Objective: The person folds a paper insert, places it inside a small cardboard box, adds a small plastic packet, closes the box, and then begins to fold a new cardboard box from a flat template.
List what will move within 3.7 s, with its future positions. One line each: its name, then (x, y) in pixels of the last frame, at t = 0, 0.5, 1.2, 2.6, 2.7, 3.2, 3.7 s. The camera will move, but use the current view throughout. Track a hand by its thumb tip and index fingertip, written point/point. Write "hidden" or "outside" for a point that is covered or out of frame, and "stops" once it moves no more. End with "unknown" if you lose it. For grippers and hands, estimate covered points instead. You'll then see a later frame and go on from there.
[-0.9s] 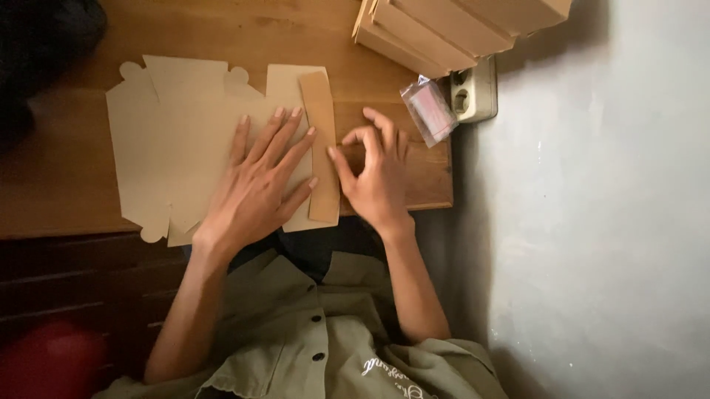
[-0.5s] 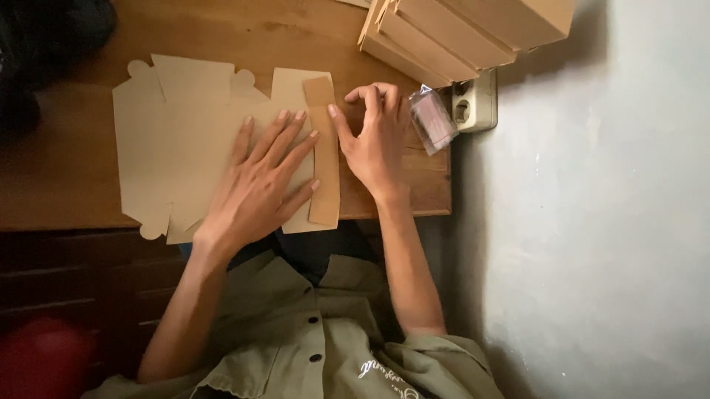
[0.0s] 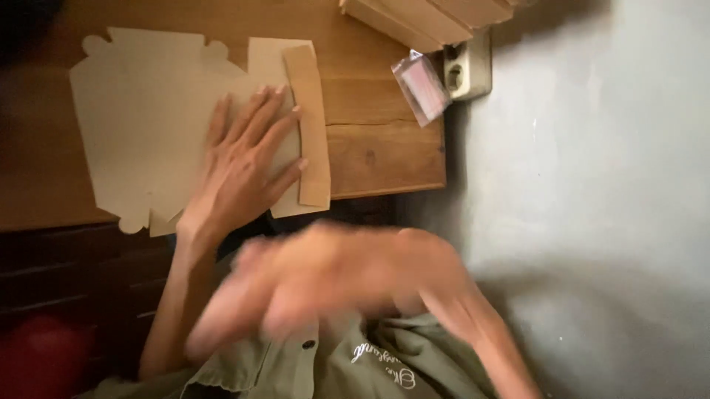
right hand: (467, 351)/(368, 204) (504, 301)/(382, 249) (329, 178)/(343, 181) (321, 171)/(334, 156) (322, 172)/(335, 162) (306, 81)/(333, 86) (309, 108)/(335, 104)

